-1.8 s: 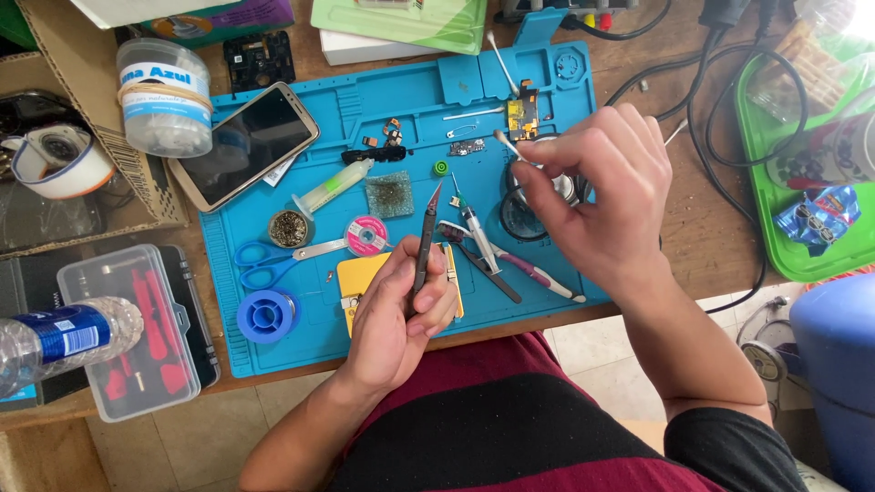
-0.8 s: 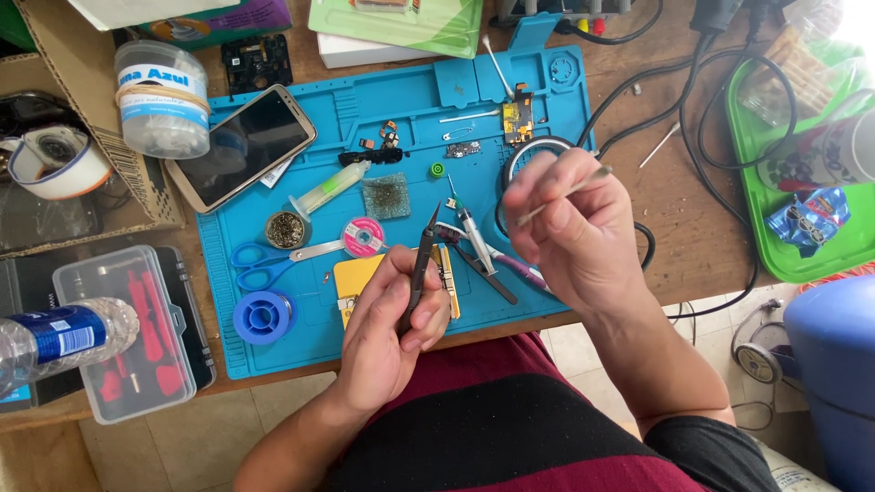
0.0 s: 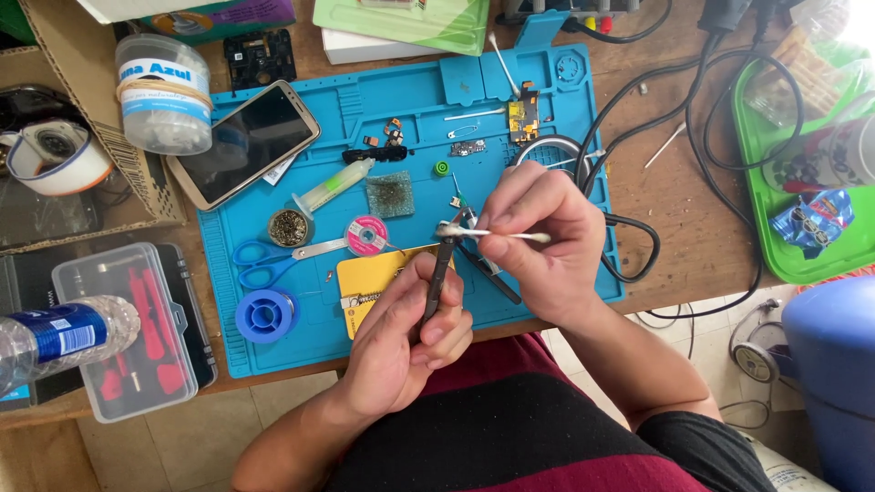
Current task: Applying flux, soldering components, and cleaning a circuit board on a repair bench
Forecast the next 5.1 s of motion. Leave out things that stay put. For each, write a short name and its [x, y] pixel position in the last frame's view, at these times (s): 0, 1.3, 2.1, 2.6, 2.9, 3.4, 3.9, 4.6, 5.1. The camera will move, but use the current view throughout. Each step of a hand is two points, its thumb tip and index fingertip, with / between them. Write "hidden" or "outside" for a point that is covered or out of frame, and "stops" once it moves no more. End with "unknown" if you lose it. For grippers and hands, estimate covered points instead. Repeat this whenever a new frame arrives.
dark-handled precision knife: [439, 277] [442, 275] [438, 256] [441, 258] [442, 254] [448, 259] [449, 257] [412, 251] [402, 254]
white cotton swab: [494, 234] [504, 227] [521, 251] [504, 229] [512, 211] [515, 238] [534, 225] [574, 145] hidden
left hand: [425, 284]/[453, 301] [431, 286]/[455, 305] [422, 282]/[414, 267] [424, 283]/[417, 269] [422, 281]/[418, 267] [431, 286]/[426, 269] [434, 284]/[429, 268] [409, 270]/[421, 219] [401, 271]/[417, 233]
right hand: [485, 241]/[503, 230] [491, 231]/[512, 223] [509, 253]/[531, 246] [491, 231]/[513, 226] [504, 212]/[522, 210] [503, 241]/[526, 234] [523, 225]/[548, 223] [584, 144]/[602, 163] [420, 313]/[435, 278]

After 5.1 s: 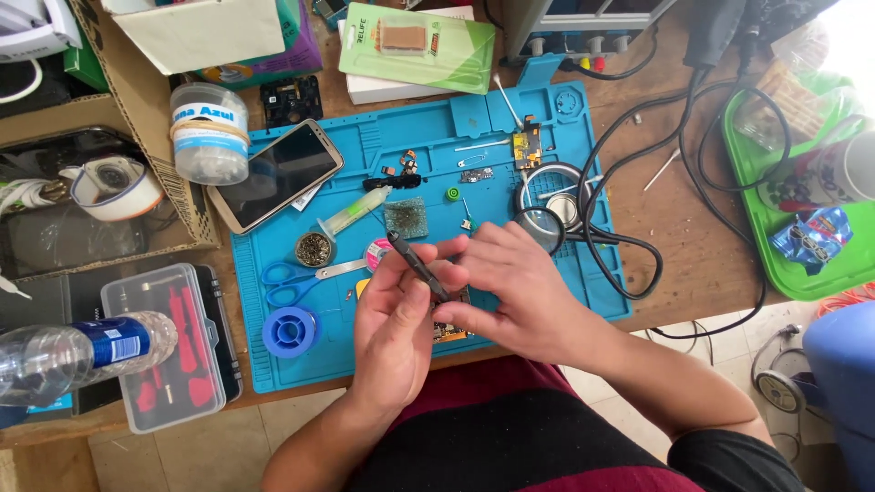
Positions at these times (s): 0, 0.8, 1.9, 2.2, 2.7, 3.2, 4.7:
dark-handled precision knife: [420, 269] [443, 136] [459, 157] stops
soldering iron with green grip: hidden hidden hidden hidden hidden [682, 368] [579, 316]
left hand: [419, 284]/[432, 250] [326, 328]/[324, 315] [420, 347]/[402, 339] [450, 345]/[434, 341] [463, 362]/[442, 354] [467, 357]/[449, 346] [347, 352]/[336, 346]
right hand: [436, 322]/[449, 291] [470, 144]/[475, 131] [640, 344]/[670, 355] [595, 344]/[633, 384] [631, 327]/[638, 335] [668, 370]/[672, 367] [668, 352]/[608, 317]

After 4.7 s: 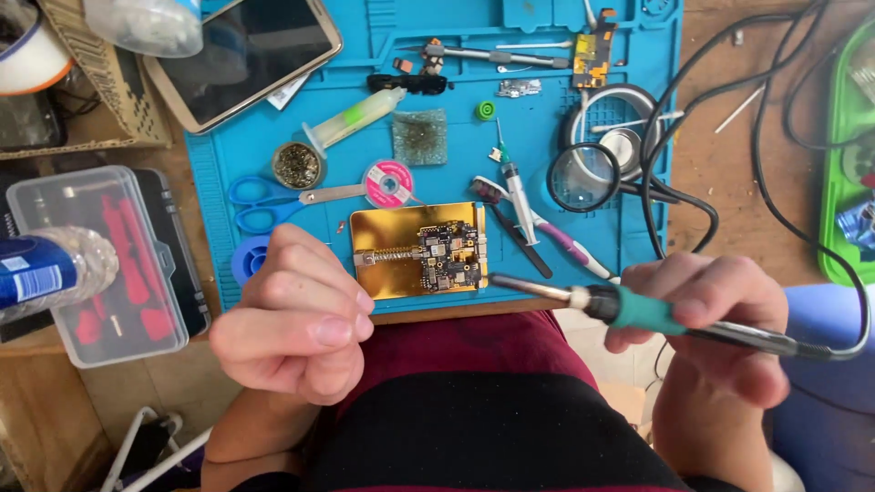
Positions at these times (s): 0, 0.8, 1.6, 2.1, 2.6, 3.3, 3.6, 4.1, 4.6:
soldering iron with green grip: [643, 310] [615, 242] [568, 241] [570, 253] [553, 269] [710, 243] [702, 267] [640, 263] [623, 265]
pink desoldering wick spool: [388, 183] [388, 183] [440, 277] [449, 288] [443, 304] [426, 289] [403, 278] [400, 266] [393, 265]
left hand: [341, 340]/[327, 330] [393, 206]/[384, 156] [451, 270]/[450, 266] [450, 282]/[470, 281] [468, 295]/[457, 299] [472, 287]/[468, 285] [442, 274]/[437, 271] [436, 261]/[432, 258] [428, 262]/[424, 259]
right hand: [770, 386]/[681, 317] [619, 273]/[648, 247] [499, 291]/[545, 282] [508, 284]/[553, 294] [497, 304]/[546, 312] [600, 282]/[678, 280] [635, 313]/[625, 288] [580, 254]/[573, 271] [544, 260]/[548, 279]

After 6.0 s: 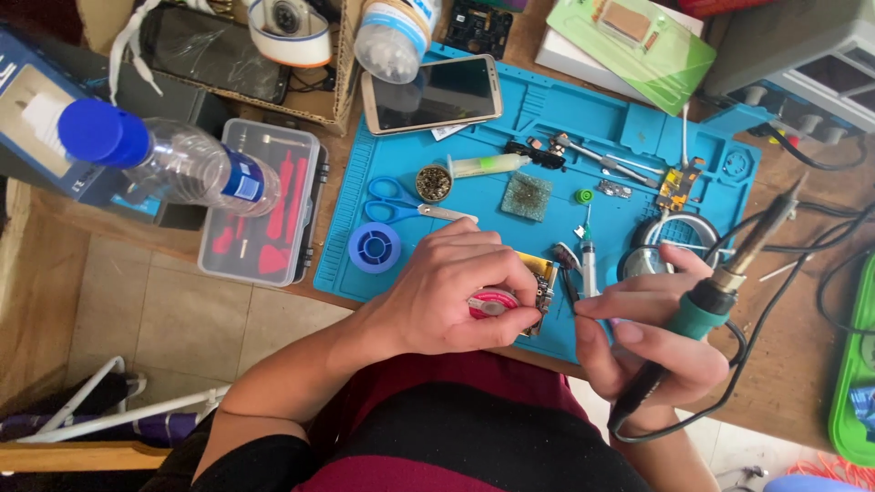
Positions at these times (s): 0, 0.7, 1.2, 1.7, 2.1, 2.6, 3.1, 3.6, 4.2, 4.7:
soldering iron with green grip: [699, 314] [647, 303] [638, 304] [641, 310] [650, 280] [580, 283] [653, 252] [641, 246] [620, 242] [640, 252]
pink desoldering wick spool: [492, 305] hidden hidden [425, 227] [480, 269] [470, 264] [475, 271] [483, 283] [484, 285] [476, 278]
blue-handled scissors: [416, 209] hidden hidden [473, 240] [527, 288] [514, 302] [613, 276] [607, 263] [576, 258] [602, 244]
left hand: [538, 309]/[520, 304] [457, 211]/[443, 225] [427, 198]/[441, 216] [477, 229]/[457, 217] [514, 262]/[491, 250] [505, 281]/[482, 264] [523, 286]/[521, 263] [530, 290]/[537, 281] [524, 294]/[525, 274] [518, 293]/[525, 261]
right hand: [591, 319]/[631, 339] [579, 322]/[592, 329] [576, 326]/[584, 331] [557, 323]/[587, 334] [592, 331]/[609, 303] [524, 352]/[552, 324] [561, 309]/[634, 291] [556, 306]/[627, 272] [535, 311]/[603, 263] [550, 277]/[617, 241]

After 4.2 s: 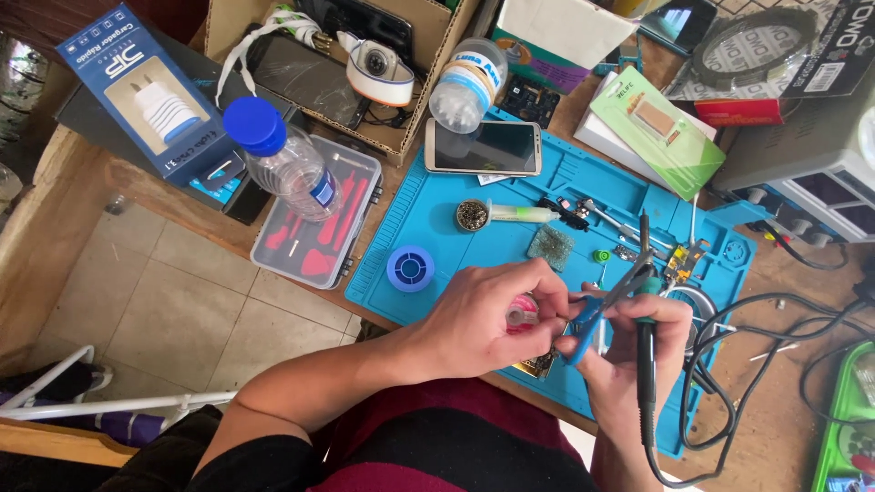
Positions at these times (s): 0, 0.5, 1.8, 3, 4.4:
soldering iron with green grip: [645, 294] [660, 307] [657, 285] [610, 288] [623, 290]
pink desoldering wick spool: [521, 313] [515, 306] [515, 304] [477, 269] [546, 373]
blue-handled scissors: [603, 303] [631, 295] [632, 301] [552, 311] [550, 309]
left hand: [557, 327]/[561, 308] [553, 324]/[562, 297] [554, 323]/[562, 282] [515, 280]/[501, 249] [592, 411]/[588, 385]
right hand: [562, 346]/[627, 311] [577, 318]/[639, 295] [570, 320]/[641, 303] [545, 341]/[580, 313] [549, 339]/[594, 310]

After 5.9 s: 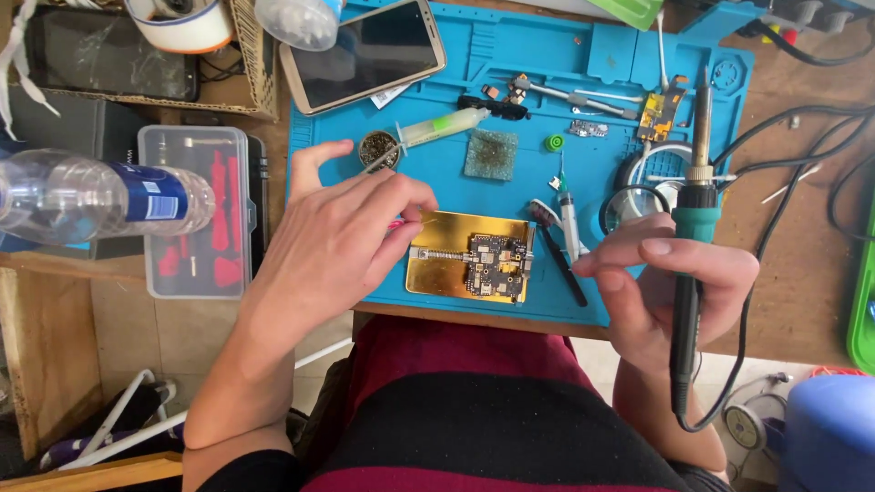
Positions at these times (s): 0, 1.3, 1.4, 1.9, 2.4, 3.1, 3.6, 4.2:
soldering iron with green grip: [694, 223] [616, 220] [618, 219] [625, 218] [630, 220] [653, 223] [641, 289] [588, 320]
pink desoldering wick spool: [398, 221] [470, 286] [475, 276] [455, 279] hidden hidden hidden hidden
blue-handled scissors: [358, 178] [320, 168] stops
left hand: [420, 214]/[418, 210] [505, 286]/[497, 267] [496, 265]/[496, 269] [507, 265]/[514, 278] [494, 266]/[500, 276] [486, 250]/[496, 259] [482, 228]/[478, 242] [479, 234]/[480, 245]
right hand: [615, 270]/[663, 257] [527, 278]/[583, 255] [528, 278]/[582, 256] [540, 286]/[591, 258] [540, 300]/[597, 261] [617, 305]/[619, 253] [697, 339]/[671, 293] [587, 340]/[611, 322]

